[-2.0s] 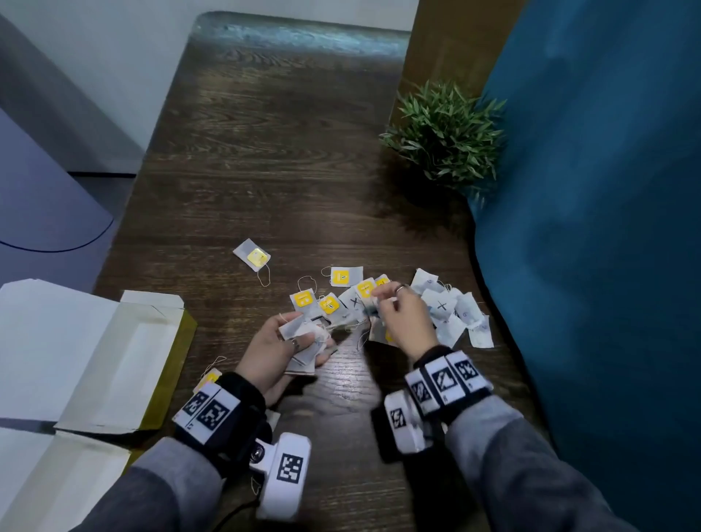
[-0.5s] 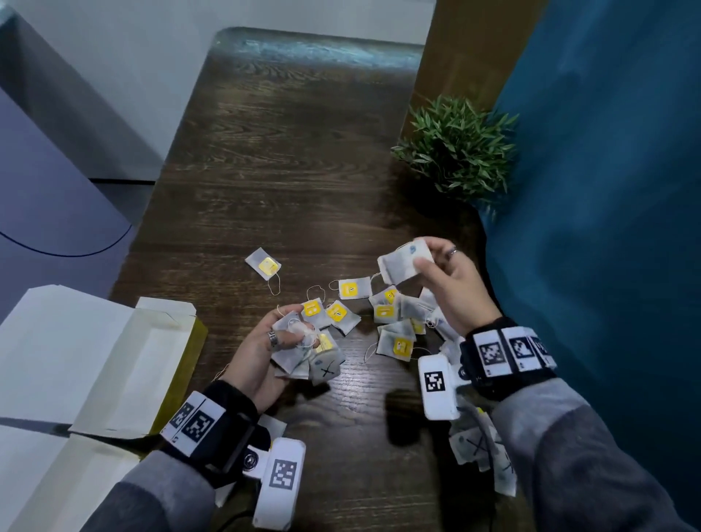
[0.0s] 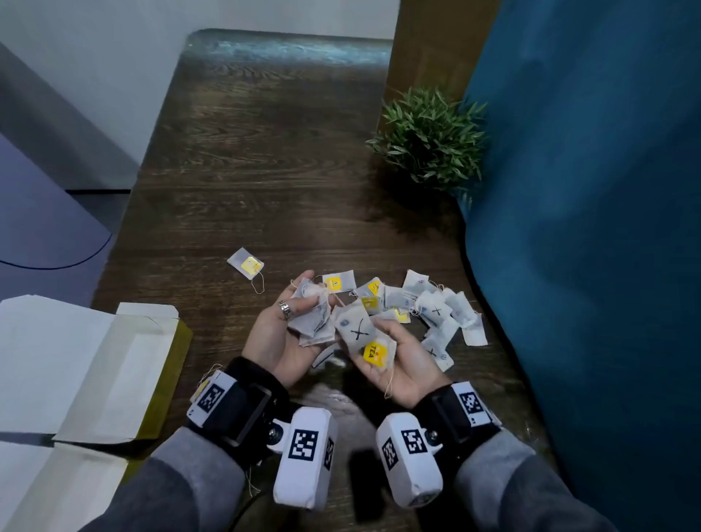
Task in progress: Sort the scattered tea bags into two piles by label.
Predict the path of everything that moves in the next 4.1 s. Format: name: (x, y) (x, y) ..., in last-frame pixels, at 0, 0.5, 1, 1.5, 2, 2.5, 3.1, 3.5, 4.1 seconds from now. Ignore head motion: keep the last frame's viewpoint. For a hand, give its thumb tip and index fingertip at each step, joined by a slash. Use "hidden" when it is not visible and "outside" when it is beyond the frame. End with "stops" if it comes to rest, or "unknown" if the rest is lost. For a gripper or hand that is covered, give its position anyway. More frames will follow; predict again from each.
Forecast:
bunch of white tea bags: (312, 314) (350, 333) (462, 392) (460, 417) stops
white tea bag marked X: (359, 330) (402, 347) hidden hidden hidden hidden hidden hidden hidden
white tea bag: (474, 330) (474, 330) (474, 330) (474, 330) (458, 311) (495, 303) (494, 314) (436, 341) (484, 368)
white tea bag: hidden hidden (418, 284) (418, 284) (418, 284) (421, 274) (424, 263) (383, 292) hidden
left hand: (318, 298)/(317, 272) (336, 298)/(349, 296) (450, 382)/(457, 365) (387, 431)/(397, 391) (388, 444)/(399, 397) (418, 272)/(413, 260) (426, 258)/(419, 265) (383, 292)/(394, 289) (439, 365)/(445, 350)
right hand: (367, 313)/(348, 313) (389, 310)/(376, 306) (439, 374)/(442, 361) (461, 356)/(469, 347) (455, 327)/(463, 308) (485, 303)/(499, 302) (475, 299)/(474, 315) (433, 352)/(439, 349) (486, 370)/(505, 370)

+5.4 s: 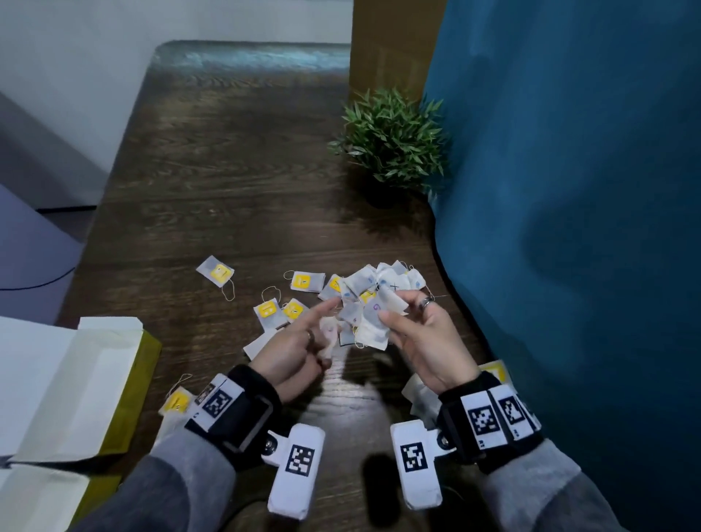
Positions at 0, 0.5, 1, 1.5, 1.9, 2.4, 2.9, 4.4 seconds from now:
bunch of white tea bags: (328, 338) (328, 335) (317, 329) (324, 353) (325, 353) (311, 326) (307, 348) (286, 359)
tea bag marked with a circle: (375, 319) (350, 311) (367, 303) (341, 315) (339, 312) (360, 318) hidden hidden
left hand: (328, 337)/(342, 300) (320, 311)/(337, 306) (324, 343)/(325, 301) (318, 329)/(338, 328) (333, 342)/(343, 319) (321, 341)/(314, 298) (309, 355)/(306, 318) (301, 356)/(298, 325)
right hand: (379, 313)/(385, 295) (357, 309)/(364, 297) (378, 291)/(383, 289) (346, 304)/(351, 305) (342, 297)/(345, 297) (359, 302)/(364, 304) (346, 312)/(337, 319) (296, 347)/(299, 347)

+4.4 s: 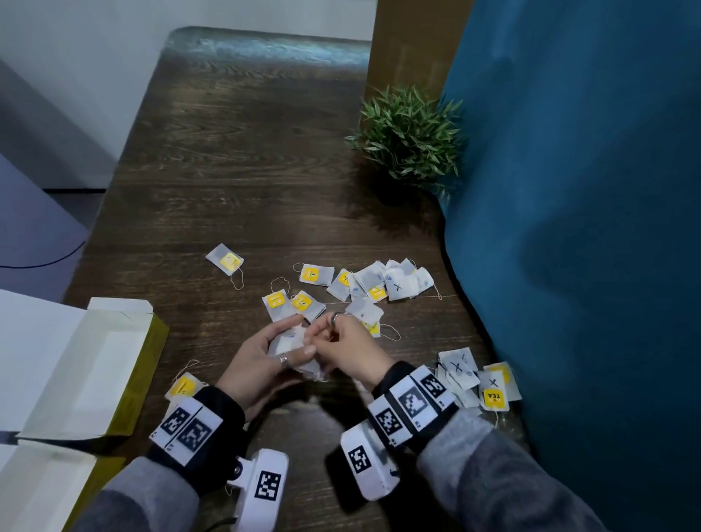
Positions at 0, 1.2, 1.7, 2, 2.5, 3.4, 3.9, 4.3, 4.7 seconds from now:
bunch of white tea bags: (296, 350) (250, 357) (247, 356) (238, 362) (187, 406) (186, 415) (186, 415) hidden hidden
white tea bag: hidden (350, 342) (378, 336) (350, 343) (240, 372) hidden hidden hidden hidden
white tea bag: hidden hidden (356, 323) (356, 323) (356, 323) (360, 324) (388, 317) (339, 331) (300, 329)
white tea bag: hidden hidden (346, 345) (346, 345) (346, 345) (351, 345) (349, 337) (302, 334) (254, 332)
left hand: (311, 347)/(309, 317) (252, 362)/(251, 329) (251, 357)/(248, 324) (240, 362)/(238, 329) (188, 420)/(174, 363) (337, 351)/(348, 320) (341, 333)/(342, 332) (264, 303)/(256, 311) (262, 336)/(258, 336)
right hand: (305, 339)/(309, 338) (368, 342)/(363, 342) (372, 341)/(383, 341) (353, 343)/(363, 341) (243, 369)/(248, 359) (365, 331)/(366, 320) (387, 316)/(392, 313) (338, 323)/(340, 321) (300, 320)/(298, 317)

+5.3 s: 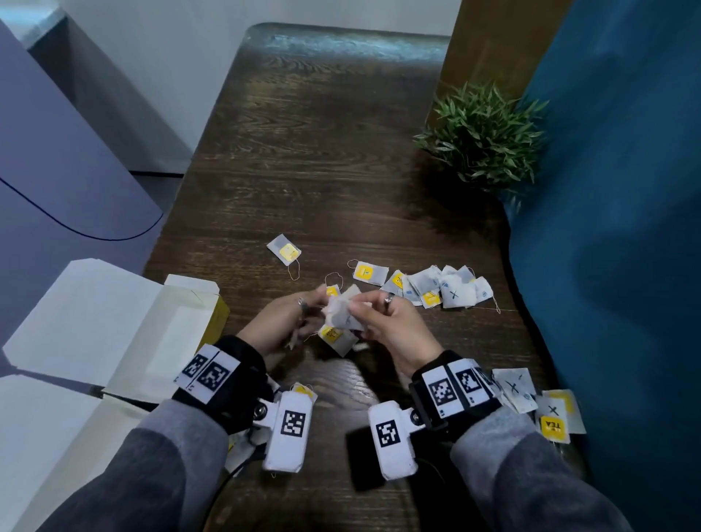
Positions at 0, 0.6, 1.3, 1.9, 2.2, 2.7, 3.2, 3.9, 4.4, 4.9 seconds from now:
tea bag with pale yellow tag: (284, 249) (284, 249) (284, 249) (284, 249) (284, 249) (284, 249) (284, 249) (286, 251) (301, 230) (340, 260)
tea bag with yellow tag: (370, 273) (370, 273) (370, 273) (370, 273) (370, 273) (370, 273) (370, 273) (370, 273) (369, 276) (425, 260)
tea bag with pale yellow tag: (337, 338) (345, 337) (342, 315) (244, 333) (277, 331) (396, 354) (510, 381) hidden hidden hidden
white tea bag: (345, 309) (407, 325) (385, 315) (311, 366) (292, 379) hidden hidden hidden hidden hidden
left hand: (329, 289)/(333, 305) (342, 337)/(340, 331) (331, 307)/(333, 315) (244, 314)/(286, 293) (275, 327)/(277, 306) (384, 341)/(379, 353) (377, 308)/(380, 304) (279, 246)/(268, 227) (301, 228)/(310, 208) (348, 247)/(373, 237)
right hand: (351, 307)/(352, 303) (412, 318)/(413, 319) (390, 316)/(385, 301) (310, 358)/(312, 353) (311, 346)/(302, 351) (394, 365)/(395, 360) (520, 379)/(520, 394) (408, 289)/(407, 282) (377, 272)/(374, 269) (421, 268)/(431, 258)

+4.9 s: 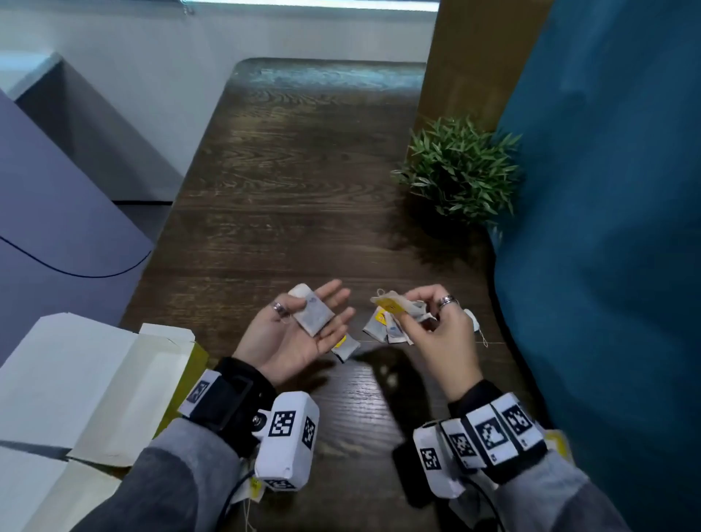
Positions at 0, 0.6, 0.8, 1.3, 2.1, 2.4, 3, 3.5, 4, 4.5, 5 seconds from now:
tea bag with pale yellow tag: (311, 309) (335, 329) (317, 335) (274, 351) hidden hidden hidden hidden hidden hidden hidden
tea bag with yellow tag: (399, 305) (374, 336) (352, 339) (363, 351) (461, 438) hidden hidden hidden hidden hidden hidden
tea bag with yellow tag: (311, 338) (311, 338) (311, 338) (311, 338) (313, 336) (309, 335) (300, 334) (318, 330) (347, 357) (370, 357) hidden
tea bag with yellow tag: (345, 347) (345, 347) (345, 347) (345, 347) (345, 347) (345, 347) (341, 344) (381, 329) (428, 364) (437, 318) (455, 328)
left hand: (314, 300)/(345, 283) (372, 342)/(383, 326) (353, 351)/(358, 337) (289, 341)/(297, 346) (316, 345)/(315, 321) (325, 356)/(328, 333) (281, 334)/(298, 321) (314, 331)/(317, 323) (345, 358)/(349, 337) (368, 343)/(384, 339) (411, 324)/(410, 314)
right hand: (397, 312)/(404, 304) (389, 337)/(384, 338) (371, 347)/(364, 339) (370, 345)/(372, 342) (460, 424)/(459, 427) (413, 396)/(414, 374) (343, 348)/(347, 339) (392, 313)/(368, 325) (424, 341)/(431, 352) (427, 319)/(441, 310) (440, 320)/(456, 322)

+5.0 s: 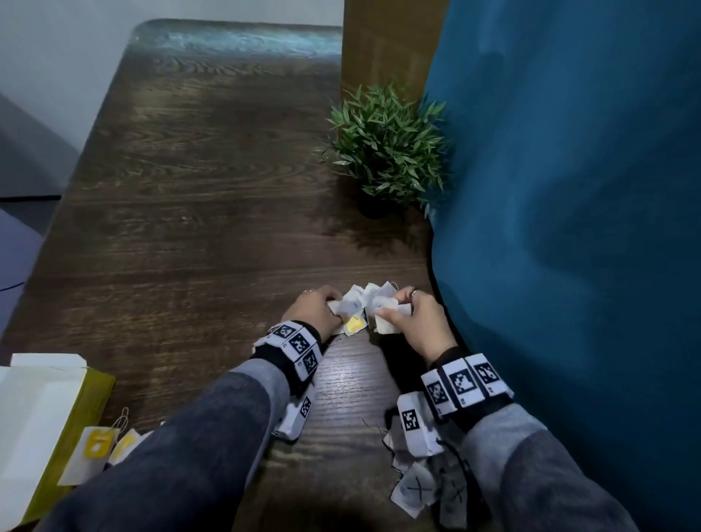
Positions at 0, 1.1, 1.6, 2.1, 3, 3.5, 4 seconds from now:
tea bag with yellow tag: (390, 315) (399, 322) (388, 328) (377, 335) (397, 328) (404, 372) (432, 405)
tea bag with yellow tag: (352, 315) (352, 315) (352, 315) (352, 315) (352, 315) (354, 333) (353, 328)
left hand: (347, 314)/(346, 304) (337, 319)/(330, 307) (319, 305)/(315, 310) (332, 333)/(346, 319) (361, 356)/(343, 337) (349, 325)/(363, 324) (354, 298)/(359, 302)
right hand: (375, 308)/(390, 309) (387, 310)/(396, 307) (371, 317)/(384, 314) (369, 323)/(374, 318) (394, 319)/(386, 315) (393, 362)/(404, 362) (425, 396)/(443, 395)

